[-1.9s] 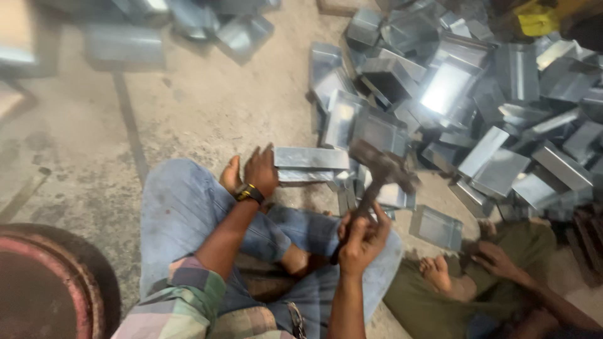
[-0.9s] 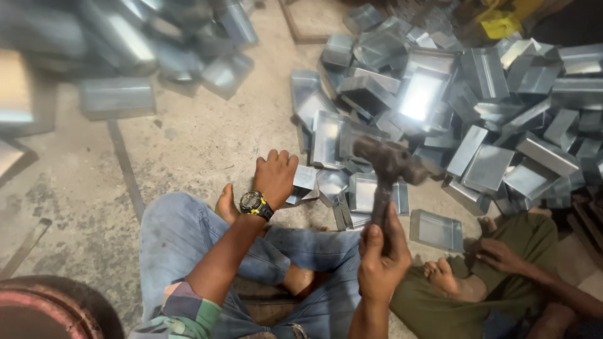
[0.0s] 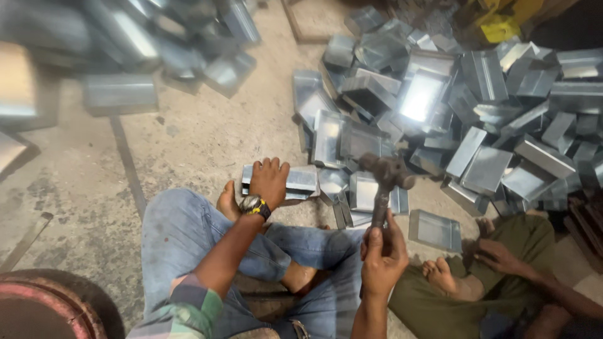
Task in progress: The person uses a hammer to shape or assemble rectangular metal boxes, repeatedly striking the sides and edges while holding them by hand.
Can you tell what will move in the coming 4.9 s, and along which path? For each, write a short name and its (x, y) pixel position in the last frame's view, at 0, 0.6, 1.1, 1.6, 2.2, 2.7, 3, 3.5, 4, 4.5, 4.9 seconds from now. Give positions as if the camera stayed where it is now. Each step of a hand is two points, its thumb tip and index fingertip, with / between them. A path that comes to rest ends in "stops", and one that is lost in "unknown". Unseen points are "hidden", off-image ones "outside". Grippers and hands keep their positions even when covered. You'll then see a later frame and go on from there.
ball-peen hammer: (382, 198) (329, 199) (319, 192) (412, 188) (348, 176) (332, 181) (331, 176) (310, 180) (345, 179) (401, 192) (343, 198)
rectangular sheet-metal box: (281, 180) (277, 178) (275, 182) (311, 174) (310, 163) (307, 168) (304, 165) (305, 165) (307, 162) (282, 181) (281, 180)
left hand: (281, 177)/(283, 171) (278, 177)/(280, 171) (279, 174)/(280, 172) (287, 183)/(282, 168) (284, 180)/(280, 167) (283, 181)/(279, 168) (282, 180)/(276, 167) (281, 179)/(276, 163) (281, 171)/(280, 159) (285, 174)/(287, 169) (284, 177)/(286, 173)
right hand: (375, 229)/(388, 209) (332, 221)/(340, 206) (324, 214)/(331, 199) (393, 226)/(415, 206) (347, 214)/(355, 195) (335, 215)/(341, 194) (337, 211)/(342, 191) (318, 210)/(323, 193) (342, 215)/(352, 197) (374, 217)/(391, 204) (342, 225)/(350, 209)

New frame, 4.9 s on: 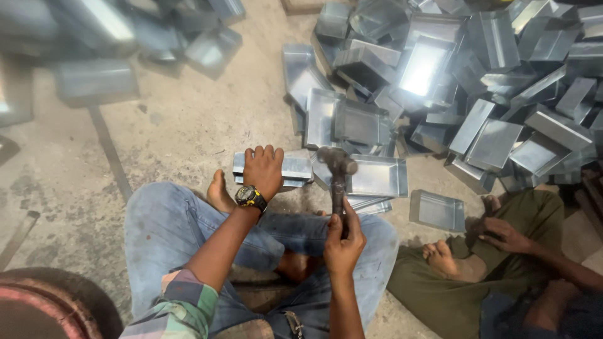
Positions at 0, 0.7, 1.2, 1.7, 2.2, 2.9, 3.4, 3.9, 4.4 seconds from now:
ball-peen hammer: (337, 186) (333, 183) (332, 188) (293, 186) (381, 186) (341, 193) (325, 192) (319, 196) (324, 197)
rectangular sheet-metal box: (272, 168) (281, 164) (291, 157) (290, 152) (279, 167) (283, 167) (271, 173) (271, 191) hidden
left hand: (275, 164)/(278, 160) (248, 172)/(238, 151) (254, 170)/(249, 159) (254, 166)/(249, 156) (272, 157)/(273, 153) (258, 173)/(256, 153) (270, 173)/(272, 161) (263, 187)/(250, 186) outside
right hand: (336, 214)/(345, 197) (332, 208)/(340, 192) (303, 218)/(322, 215) (282, 211)/(295, 195) (354, 226)/(378, 207) (335, 217)/(346, 203) (324, 216)/(334, 201) (320, 214)/(327, 200) (324, 220)/(333, 205)

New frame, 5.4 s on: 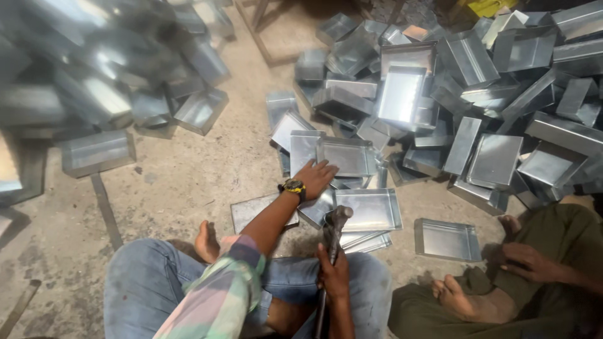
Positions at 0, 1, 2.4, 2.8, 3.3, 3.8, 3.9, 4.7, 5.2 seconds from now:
ball-peen hammer: (333, 243) (329, 245) (307, 208) (334, 207) (321, 205) (325, 206) (335, 212) (324, 203) (316, 204)
rectangular sheet-metal box: (346, 157) (275, 209) (279, 189) (282, 205) (286, 199) (277, 184) (279, 184) (275, 205) (277, 208)
left hand: (324, 184)/(333, 168) (273, 228)/(262, 211) (281, 191)/(275, 164) (279, 208)/(273, 176) (259, 188)/(261, 178) (285, 193)/(273, 163) (286, 194)/(274, 164) (281, 217)/(278, 196) (282, 220)/(278, 198)
right hand: (321, 246)/(322, 254) (317, 243)/(317, 253) (309, 221)/(307, 234) (323, 226)/(340, 208) (318, 226)/(326, 218) (319, 231)/(331, 215) (323, 241)/(338, 225) (315, 227)/(327, 211) (311, 228)/(321, 214)

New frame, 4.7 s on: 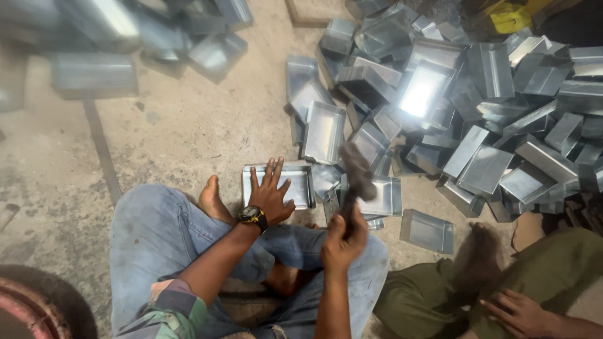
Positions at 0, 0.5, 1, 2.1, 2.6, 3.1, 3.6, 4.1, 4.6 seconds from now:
ball-peen hammer: (352, 196) (339, 195) (342, 209) (353, 202) (346, 203) (330, 200) (328, 201) (333, 198) (307, 196)
rectangular sheet-metal box: (278, 187) (278, 191) (291, 200) (277, 182) (276, 181) (279, 181) (282, 181) (289, 176) (287, 177)
left hand: (291, 202)/(288, 179) (292, 204)/(289, 182) (291, 180)/(290, 169) (282, 186)/(282, 170) (279, 182)/(282, 168) (280, 177)/(282, 172) (284, 173)/(285, 167) (253, 183)/(247, 161) (260, 178)/(258, 166)
right hand: (340, 217)/(355, 204) (331, 218)/(341, 205) (336, 228)/(343, 219) (348, 225)/(357, 210) (337, 225)/(346, 210) (325, 223)/(334, 207) (324, 220)/(330, 206) (323, 222)/(338, 205) (300, 211)/(313, 196)

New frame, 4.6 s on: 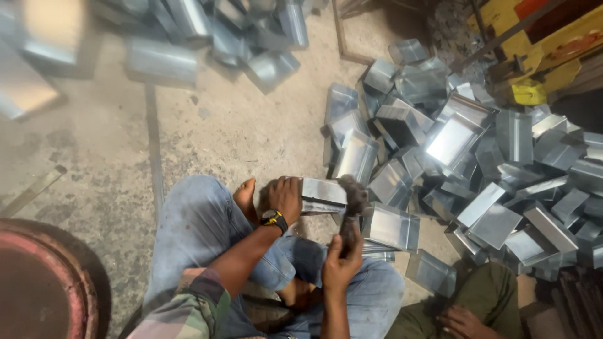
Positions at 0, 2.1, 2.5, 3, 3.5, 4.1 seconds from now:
ball-peen hammer: (349, 218) (364, 223) (398, 249) (411, 247) (374, 222) (354, 215)
rectangular sheet-metal box: (322, 194) (316, 200) (314, 200) (345, 198) (348, 201) (343, 197)
left hand: (297, 190)/(297, 178) (315, 196)/(317, 191) (313, 196)/(316, 191) (318, 204)/(321, 185) (316, 206)/(317, 193) (315, 203)/(315, 189)
right hand: (339, 231)/(354, 219) (363, 247)/(379, 232) (377, 269)/(398, 254) (396, 273)/(419, 255) (362, 248)/(379, 225) (354, 246)/(365, 221)

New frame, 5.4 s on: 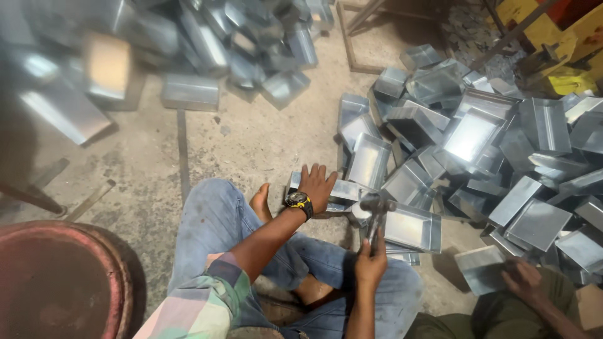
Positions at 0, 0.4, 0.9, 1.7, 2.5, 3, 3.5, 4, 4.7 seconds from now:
ball-peen hammer: (375, 221) (398, 224) (337, 187) (355, 203) (353, 207) (381, 242) (390, 230) (414, 245) (411, 243)
rectangular sheet-metal box: (326, 189) (336, 193) (349, 191) (347, 188) (342, 183) outside hidden hidden hidden
rectangular sheet-metal box: (367, 161) (367, 161) (367, 161) (367, 161) (367, 161) (367, 161) (367, 161) (373, 167) (326, 194)
left hand: (320, 192)/(331, 172) (300, 195)/(299, 185) (317, 196)/(313, 179) (315, 190)/(313, 180) (309, 193)/(303, 177) (199, 10)/(245, 23) (317, 183)/(313, 177) (358, 192)/(361, 185) (364, 212)/(356, 210)
right hand: (365, 240)/(380, 227) (377, 240)/(405, 226) (337, 208)/(345, 187) (351, 227)/(359, 205) (347, 229)/(358, 211) (370, 243)/(381, 232) (377, 251)/(391, 243) (397, 257)/(413, 253) (396, 257)/(414, 252)

